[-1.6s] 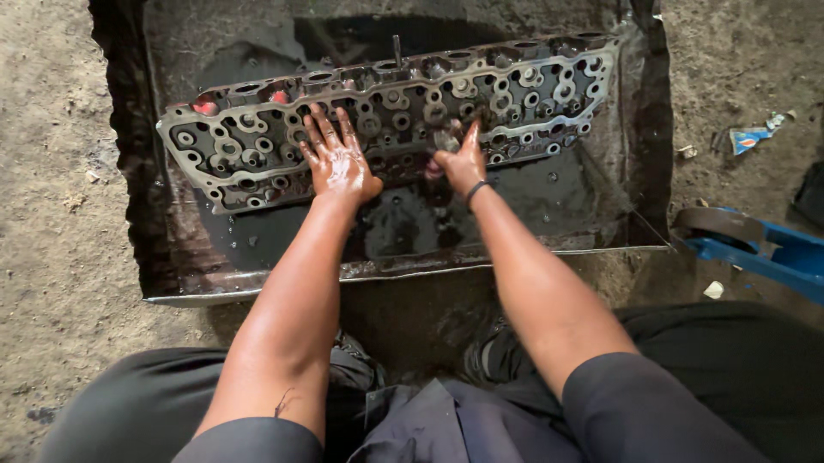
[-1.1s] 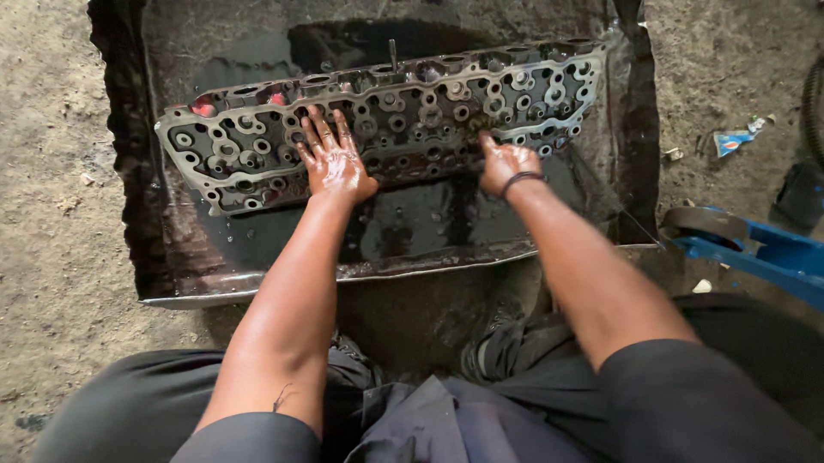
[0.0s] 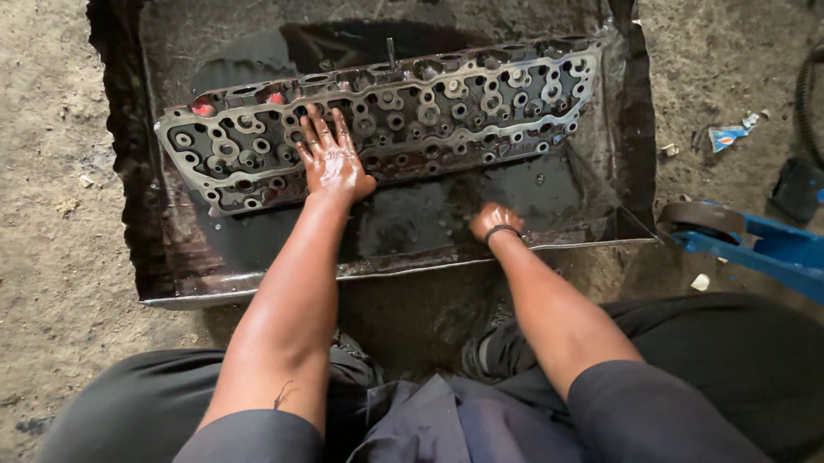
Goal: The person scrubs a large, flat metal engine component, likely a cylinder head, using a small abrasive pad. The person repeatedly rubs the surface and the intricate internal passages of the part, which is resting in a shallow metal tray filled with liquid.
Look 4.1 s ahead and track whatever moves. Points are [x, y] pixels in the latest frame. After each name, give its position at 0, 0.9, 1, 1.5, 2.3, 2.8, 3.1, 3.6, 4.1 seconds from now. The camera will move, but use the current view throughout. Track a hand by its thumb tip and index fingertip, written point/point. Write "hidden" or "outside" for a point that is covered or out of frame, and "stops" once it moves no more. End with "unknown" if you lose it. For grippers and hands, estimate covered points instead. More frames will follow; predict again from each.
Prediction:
dark reddish scrubbing rag: [474, 206] [475, 188] [496, 135] [486, 120] [473, 129] [472, 190] [449, 200] [481, 140] [470, 135]
right hand: [477, 218]/[486, 211] [492, 154]/[501, 158] [494, 128]/[503, 129] [476, 120]/[486, 118] [474, 129]/[480, 122] [469, 190]/[481, 191] [460, 209]/[461, 205] [486, 117]/[498, 120] [471, 143]/[471, 126]

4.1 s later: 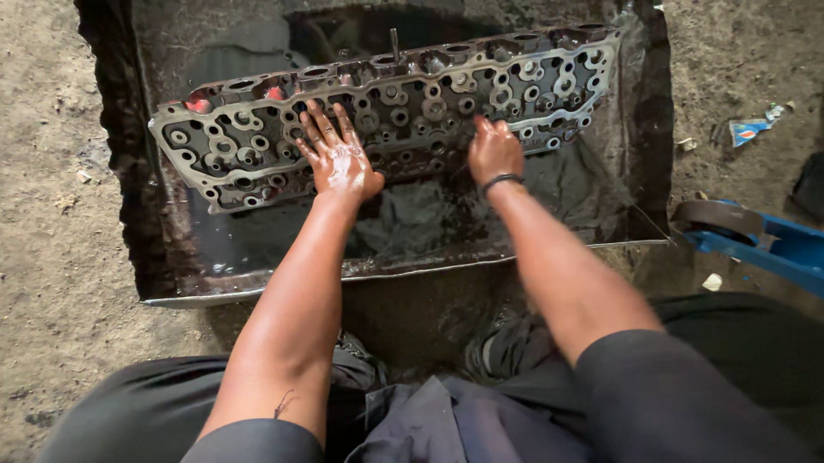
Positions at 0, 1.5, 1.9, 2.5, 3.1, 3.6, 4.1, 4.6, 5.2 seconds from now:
dark reddish scrubbing rag: [476, 129] [494, 129] [476, 124] [464, 196] [480, 184] [538, 116] [516, 119] [515, 118] [519, 113]
left hand: [381, 175]/[330, 103] [381, 173]/[331, 103] [378, 175]/[329, 106] [377, 174]/[330, 105] [405, 143]/[372, 78] [428, 134]/[411, 48] [430, 139]/[411, 53] stops
right hand: [477, 137]/[478, 118] [492, 134]/[496, 129] [475, 121]/[480, 129] [474, 192]/[472, 204] [475, 208]/[469, 174] [524, 111]/[535, 115] [516, 130]/[517, 117] [514, 123]/[518, 116] [519, 128]/[517, 117]

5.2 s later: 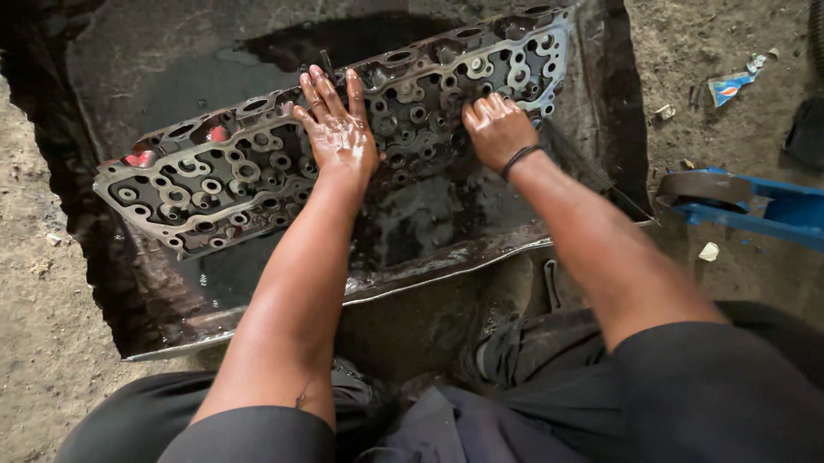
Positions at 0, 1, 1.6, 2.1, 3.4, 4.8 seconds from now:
dark reddish scrubbing rag: [474, 105] [441, 201] [479, 143] [469, 101] [477, 110] [476, 112]
right hand: [476, 122]/[473, 110] [441, 214]/[443, 198] [468, 124]/[476, 129] [464, 102]/[474, 93] [476, 104]/[485, 102] [477, 121]/[485, 110]

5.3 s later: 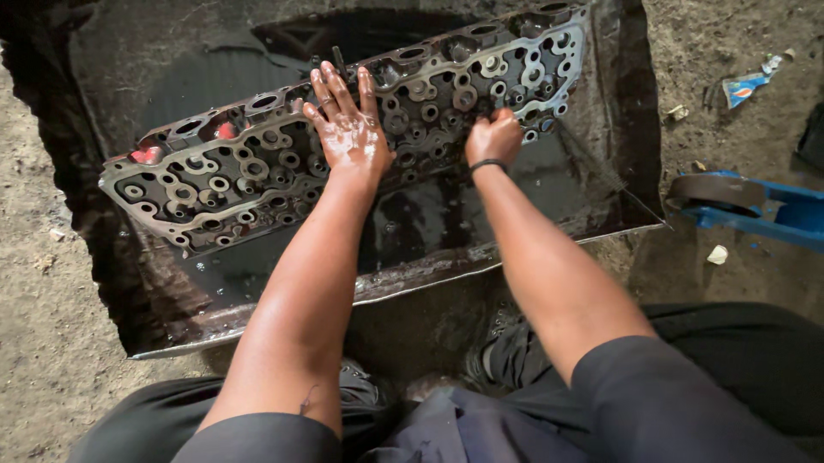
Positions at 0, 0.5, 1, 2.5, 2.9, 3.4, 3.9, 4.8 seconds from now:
dark reddish scrubbing rag: [483, 116] [488, 130] [480, 120] [482, 133] [480, 158] [478, 190] stops
left hand: [392, 152]/[358, 66] [394, 155]/[360, 68] [391, 151]/[361, 66] [393, 151]/[366, 68] [451, 190]/[431, 152] [434, 227]/[421, 197] [443, 238]/[434, 213] [400, 248]/[395, 234]
right hand: [484, 121]/[490, 125] [493, 117]/[496, 121] [478, 127]/[483, 120] [472, 154]/[480, 142] [431, 111]/[426, 90] [395, 202]/[392, 184] [407, 229]/[407, 214] [407, 224]/[410, 210]

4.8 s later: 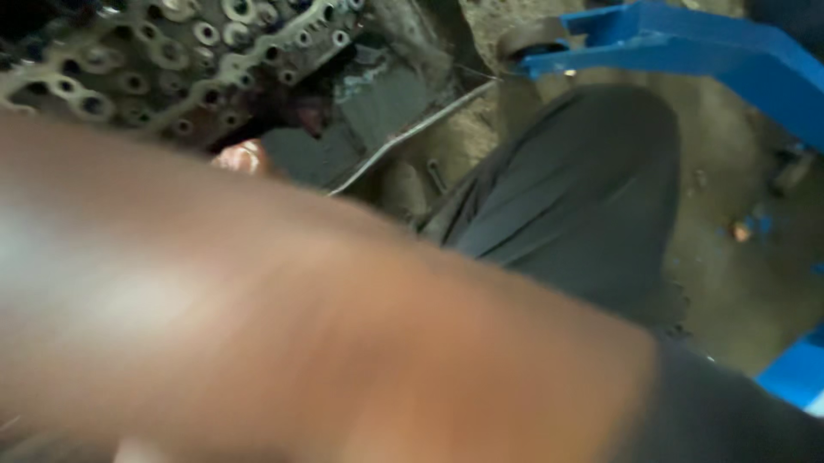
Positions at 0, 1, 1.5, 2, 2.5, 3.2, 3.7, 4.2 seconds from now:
dark reddish scrubbing rag: [306, 113] [334, 31] outside outside outside [351, 80] [343, 51] outside
left hand: [327, 147]/[319, 137] [327, 118]/[307, 80] [226, 26]/outside [230, 51]/outside [232, 51]/outside [233, 54]/outside stops
right hand: [337, 131]/[337, 118] [331, 76]/[331, 57] outside outside [325, 1]/outside [354, 131]/[347, 124] [341, 18]/[344, 28] outside

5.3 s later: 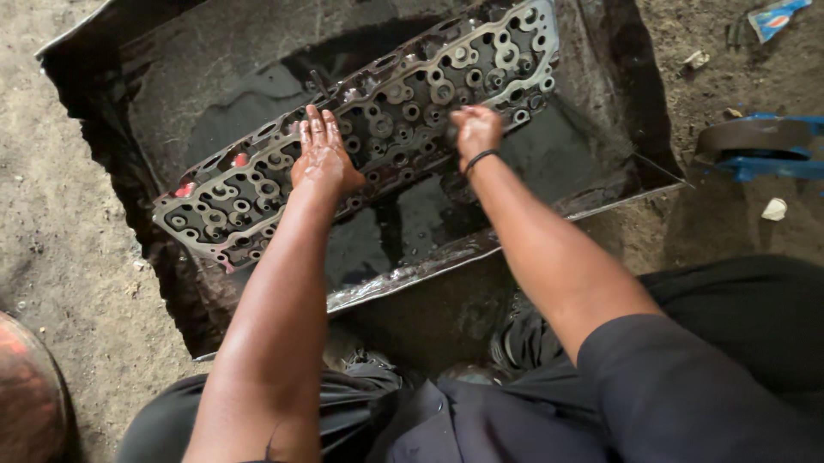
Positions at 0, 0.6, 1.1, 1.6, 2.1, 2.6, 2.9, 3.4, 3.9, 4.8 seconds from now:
dark reddish scrubbing rag: [456, 131] [458, 183] [477, 145] [489, 84] [489, 105] [484, 93] [495, 101] [522, 113] [516, 75] [507, 106]
right hand: [456, 114]/[457, 113] [446, 211]/[448, 212] [483, 105]/[478, 106] [478, 104]/[498, 72] [490, 125]/[497, 90] [472, 97]/[481, 95] [498, 112]/[503, 88] [576, 76]/[574, 80] [495, 104]/[503, 74] [477, 99]/[488, 94]

